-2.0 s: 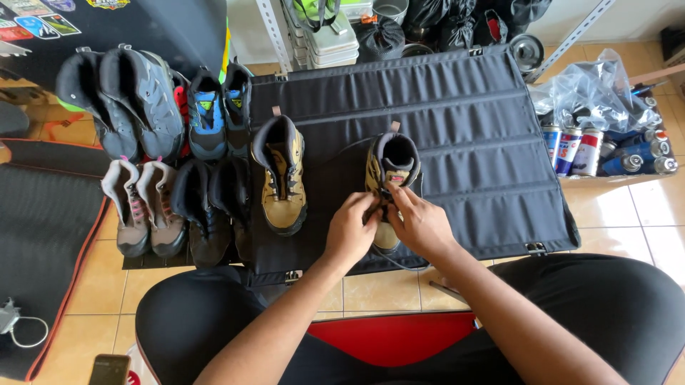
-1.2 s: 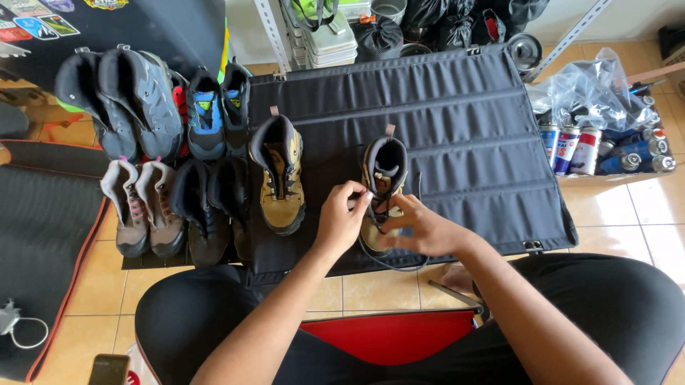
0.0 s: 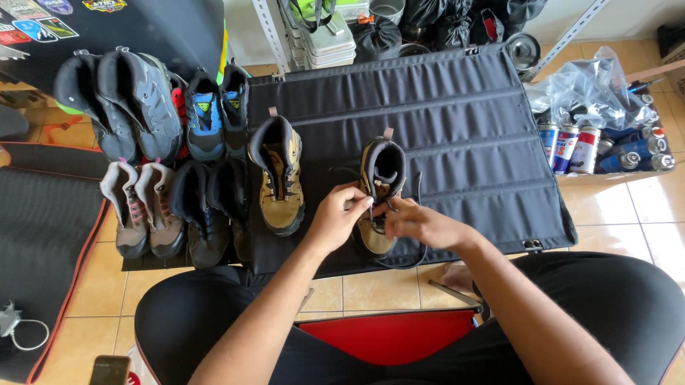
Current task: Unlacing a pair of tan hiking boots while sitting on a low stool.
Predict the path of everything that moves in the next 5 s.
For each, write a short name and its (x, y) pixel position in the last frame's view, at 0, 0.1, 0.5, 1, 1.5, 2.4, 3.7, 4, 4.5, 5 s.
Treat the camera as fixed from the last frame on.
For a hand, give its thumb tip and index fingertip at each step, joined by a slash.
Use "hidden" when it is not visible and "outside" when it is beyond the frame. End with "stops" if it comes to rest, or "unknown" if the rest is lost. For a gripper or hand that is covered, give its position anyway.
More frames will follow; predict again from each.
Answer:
dark shoelace: (379, 212) (380, 210) (378, 207) (381, 218) (380, 213) (379, 198) (397, 196) (416, 184) (392, 193) (391, 200)
left hand: (373, 200)/(370, 202) (377, 209)/(375, 208) (392, 241)/(389, 238) (372, 205)/(369, 206) (370, 239)/(366, 240) (301, 162)/(305, 153) (387, 222)/(361, 194) (386, 220)/(361, 196) (387, 228)/(360, 195) (385, 227)/(359, 197)
right hand: (387, 231)/(385, 240) (387, 209)/(378, 221) (379, 209)/(378, 215) (389, 252)/(390, 253) (387, 240)/(391, 245) (427, 189)/(435, 162) (441, 205)/(426, 208) (498, 172)/(483, 168) (393, 209)/(394, 196) (402, 224)/(408, 224)

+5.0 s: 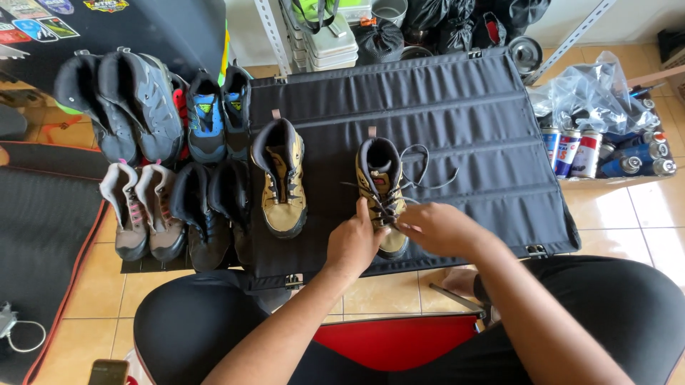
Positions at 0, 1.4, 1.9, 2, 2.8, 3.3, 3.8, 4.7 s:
left hand: (388, 231)/(362, 200) (376, 235)/(391, 225) (388, 217)/(387, 217) (388, 219)/(387, 219) (388, 220)/(389, 219) (398, 248)/(396, 248) (396, 222)/(394, 225) (369, 208)/(374, 207)
right hand: (405, 228)/(412, 229) (396, 226)/(397, 225) (386, 240)/(396, 243) (386, 241)/(395, 245) (394, 236)/(396, 249) (399, 211)/(395, 221) (398, 222)/(399, 238) (460, 171)/(454, 185)

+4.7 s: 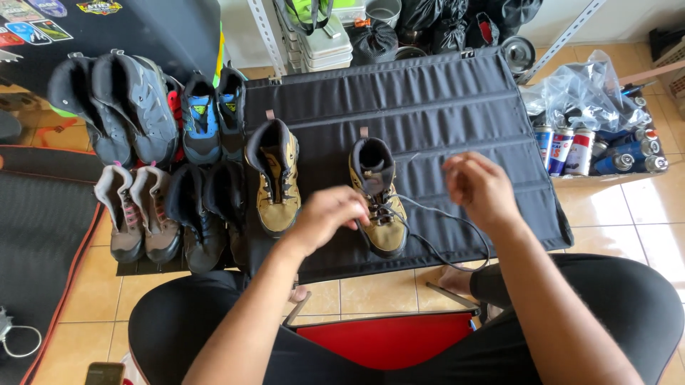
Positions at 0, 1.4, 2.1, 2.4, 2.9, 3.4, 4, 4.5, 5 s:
dark shoelace: (400, 207) (386, 208) (385, 206) (389, 203) (385, 199) (381, 202) (381, 204) (379, 211) (375, 212)
left hand: (363, 207)/(369, 206) (378, 227)/(377, 209) (375, 234)/(374, 200) (374, 233)/(381, 213) (376, 229)/(377, 224) (366, 219)/(379, 218) (386, 231)/(386, 227) (382, 217)/(384, 220) (377, 241)/(373, 244)
right hand: (454, 169)/(448, 183) (397, 209)/(389, 201) (385, 236)/(390, 229) (403, 240)/(405, 238) (403, 226)/(413, 233) (389, 224)/(391, 225) (392, 212)/(397, 230) (380, 248)/(378, 256) (395, 217)/(396, 220)

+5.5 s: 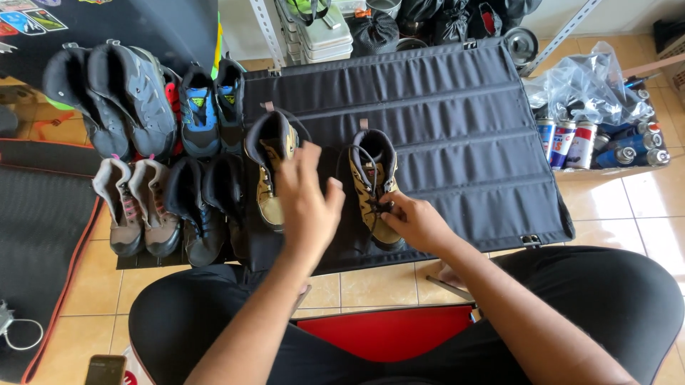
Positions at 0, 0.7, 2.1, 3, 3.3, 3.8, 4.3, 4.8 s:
dark shoelace: (370, 196) (389, 200) (421, 196) (408, 202) (430, 212) (417, 201) (410, 204) (431, 186)
left hand: (331, 182)/(314, 151) (382, 226)/(367, 194) (386, 223)/(371, 195) (381, 229)/(371, 193) (384, 227)/(377, 198) (380, 230)/(379, 196) (383, 227)/(374, 195) (382, 229)/(373, 198)
right hand: (386, 218)/(382, 202) (418, 192)/(416, 203) (492, 170)/(489, 178) (425, 226)/(418, 231) (467, 157)/(472, 144) (390, 217)/(387, 212) (419, 202)/(420, 210) (517, 146)/(492, 148)

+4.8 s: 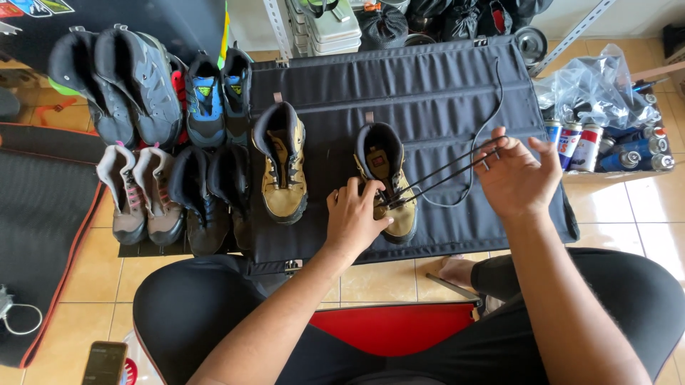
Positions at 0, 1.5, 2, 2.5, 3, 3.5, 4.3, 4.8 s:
dark shoelace: (439, 182) (448, 174) (445, 175) (449, 179) (453, 173) (446, 169) (441, 164) (438, 164)
left hand: (387, 223)/(379, 192) (394, 227)/(384, 189) (393, 227)/(382, 188) (395, 226)/(393, 203) (395, 224)/(393, 212) (399, 229)/(396, 220) (392, 214)/(391, 213) (394, 209)/(392, 223)
right hand: (527, 144)/(502, 145) (402, 200)/(406, 191) (411, 206)/(414, 206) (444, 187)/(446, 174) (405, 219)/(411, 197) (406, 218)/(407, 219) (400, 218)/(398, 229) (398, 218)/(392, 229)

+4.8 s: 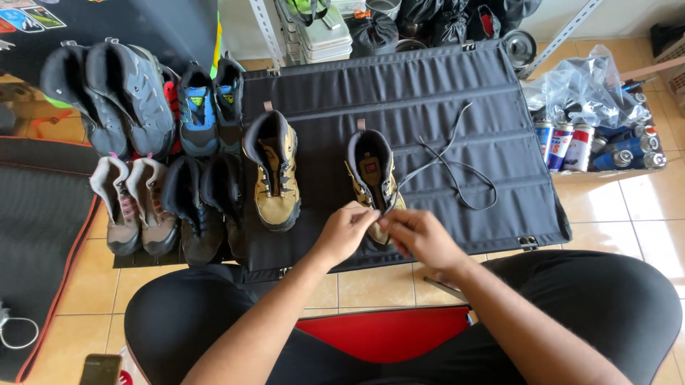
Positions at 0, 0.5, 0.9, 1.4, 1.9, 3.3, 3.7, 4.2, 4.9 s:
dark shoelace: (426, 169) (424, 169) (415, 173) (414, 175) (409, 175) (401, 186) (401, 186) (401, 192) (402, 194)
left hand: (385, 215)/(383, 228) (400, 232)/(401, 231) (384, 211)/(388, 226) (396, 227)/(399, 231) (375, 203)/(380, 228) (318, 178)/(298, 152) (387, 226)/(389, 215) (385, 230)/(383, 225) (389, 220)/(391, 223)
right hand: (388, 223)/(383, 235) (393, 206)/(394, 223) (387, 224)/(385, 235) (398, 216)/(390, 206) (385, 228)/(389, 235) (406, 209)/(406, 198) (392, 234)/(403, 238) (396, 220)/(395, 234) (396, 224)/(393, 218)

